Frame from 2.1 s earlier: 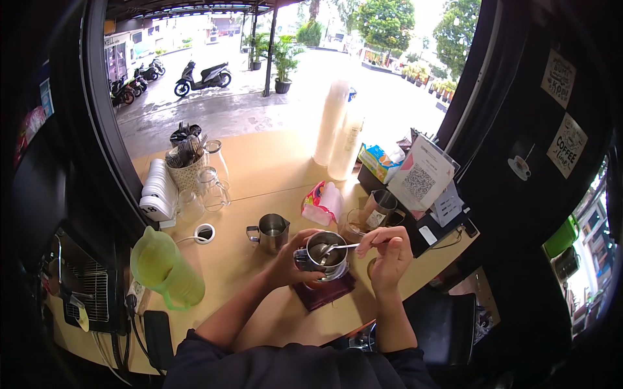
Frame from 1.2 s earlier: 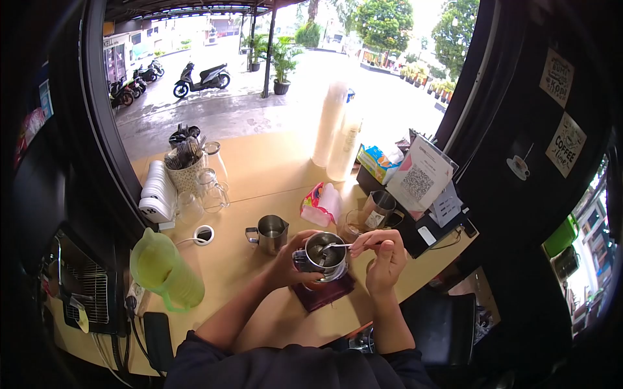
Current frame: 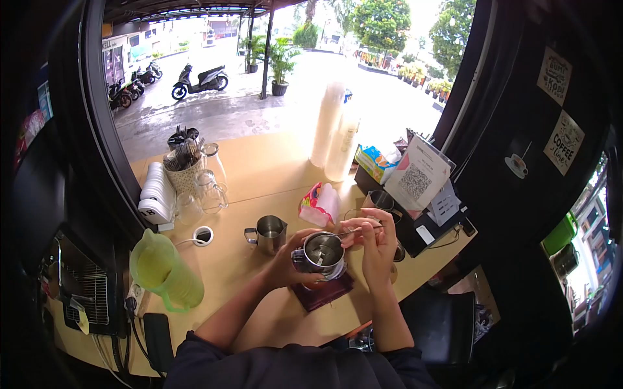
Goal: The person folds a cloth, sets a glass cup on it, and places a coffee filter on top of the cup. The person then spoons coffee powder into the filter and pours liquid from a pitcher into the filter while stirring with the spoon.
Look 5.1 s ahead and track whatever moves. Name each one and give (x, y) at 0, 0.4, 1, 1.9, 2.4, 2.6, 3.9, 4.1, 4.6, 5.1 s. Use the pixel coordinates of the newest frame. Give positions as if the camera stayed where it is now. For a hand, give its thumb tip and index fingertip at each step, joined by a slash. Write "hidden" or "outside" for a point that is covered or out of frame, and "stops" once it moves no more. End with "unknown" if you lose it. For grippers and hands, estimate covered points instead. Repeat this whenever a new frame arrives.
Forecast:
small metal spoon: (354, 230) (354, 242) (350, 243) (331, 232) (330, 232) (328, 238) hidden hidden hidden hidden
large metal spoon: hidden hidden hidden hidden hidden hidden (361, 235) (364, 234) (367, 223) (366, 225)
left hand: (321, 278)/(318, 230) (324, 273)/(322, 232) (324, 273)/(323, 233) (322, 277)/(318, 233) (323, 276)/(319, 233) (323, 275)/(318, 232) (314, 276)/(310, 241) (313, 278)/(308, 246) (321, 290)/(319, 254) (325, 293)/(321, 253)
right hand: (366, 222)/(364, 212) (365, 230)/(367, 222) (358, 236)/(360, 227) (333, 235)/(331, 212) (325, 239)/(322, 210) (329, 243)/(330, 213) (379, 249)/(390, 245) (375, 238)/(390, 231) (375, 216)/(374, 221) (373, 222)/(375, 227)

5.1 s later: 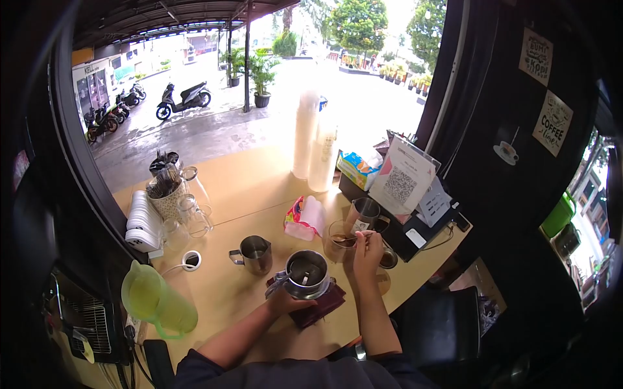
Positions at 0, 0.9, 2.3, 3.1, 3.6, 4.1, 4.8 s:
large metal spoon: (351, 236) (364, 239) (344, 278) (324, 283) (367, 241) (355, 236) (359, 237)
left hand: (315, 308)/(308, 269) (316, 308)/(309, 269) (297, 265)/(299, 256) stops
right hand: (358, 233)/(361, 237) (378, 237)/(374, 239) (353, 287)/(360, 279) (328, 302)/(326, 293) (384, 235)/(380, 240) (367, 227)/(368, 235) (373, 232)/(372, 237)

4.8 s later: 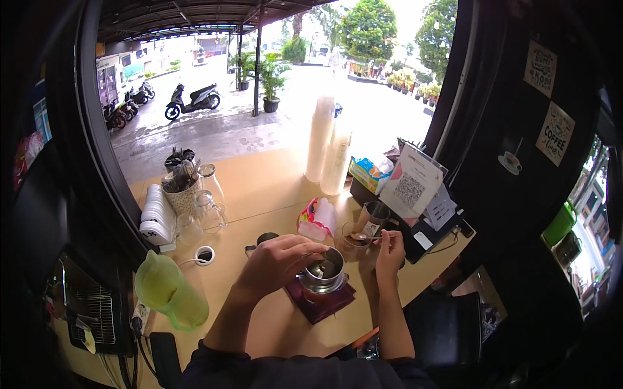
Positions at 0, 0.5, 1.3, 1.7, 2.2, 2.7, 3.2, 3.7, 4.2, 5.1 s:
large metal spoon: (371, 237) (374, 237) (375, 238) (375, 239) (388, 242) (373, 257) (351, 270) (393, 236) (374, 232) (371, 236)
right hand: (384, 232)/(383, 237) (387, 232)/(385, 237) (388, 234)/(386, 238) (388, 235)/(386, 238) (416, 244)/(409, 246) (411, 248)/(404, 251) (373, 273)/(370, 272) (420, 235)/(416, 236) (380, 222)/(381, 229) (386, 225)/(385, 231)

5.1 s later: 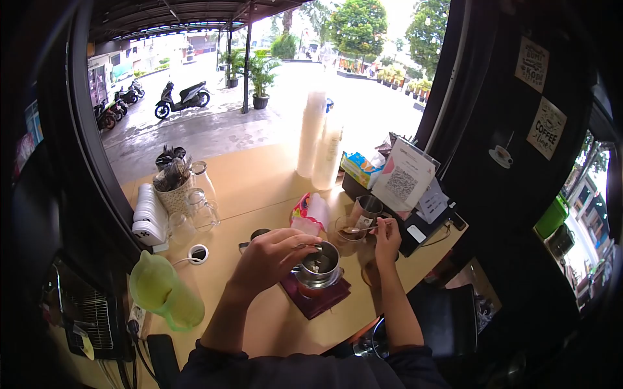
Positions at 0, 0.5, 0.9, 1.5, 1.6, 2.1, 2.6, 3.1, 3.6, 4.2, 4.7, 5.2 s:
small metal spoon: hidden hidden hidden hidden hidden hidden hidden hidden (334, 245) (339, 248) (342, 253) (351, 252)
large metal spoon: (365, 230) (387, 237) (374, 259) (340, 272) (341, 272) (371, 238) (363, 238) stops
stainless steel pitcher: (258, 235) (258, 235) (258, 235) (258, 235) (258, 235) (258, 235) (258, 235) (258, 235) (258, 235) (265, 248) (265, 250) (265, 237)
left hand: (312, 252)/(316, 241) (312, 251)/(315, 240) (312, 250)/(315, 238) (308, 245)/(310, 234) (309, 245)/(311, 234) (314, 250)/(317, 240) (312, 246)/(321, 238) (314, 258)/(327, 249) (282, 229)/(289, 220) (242, 242)/(243, 246) (244, 239)/(248, 248) (239, 217)/(241, 232)
right hand: (380, 219)/(379, 224) (412, 236)/(407, 237) (404, 260)/(399, 258) (343, 290)/(348, 279) (347, 288)/(353, 279) (387, 236)/(384, 238) (383, 243)/(385, 238) (326, 269)/(326, 249) (333, 250)/(336, 242) (344, 251)/(344, 245) (350, 261)/(346, 252) (357, 257)/(356, 248)

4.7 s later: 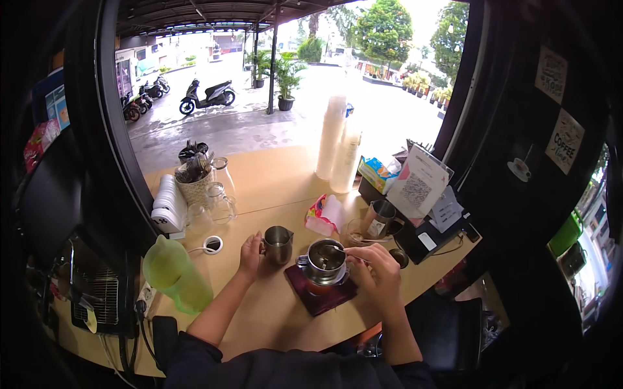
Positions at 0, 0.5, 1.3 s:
stainless steel pitcher: (277, 245) (278, 232) (295, 225)
left hand: (258, 233)/(261, 242) (254, 211)/(254, 225) (282, 197)/(276, 209)
right hand: (354, 260)/(351, 250) (361, 256)/(361, 247) (361, 252)/(363, 249)

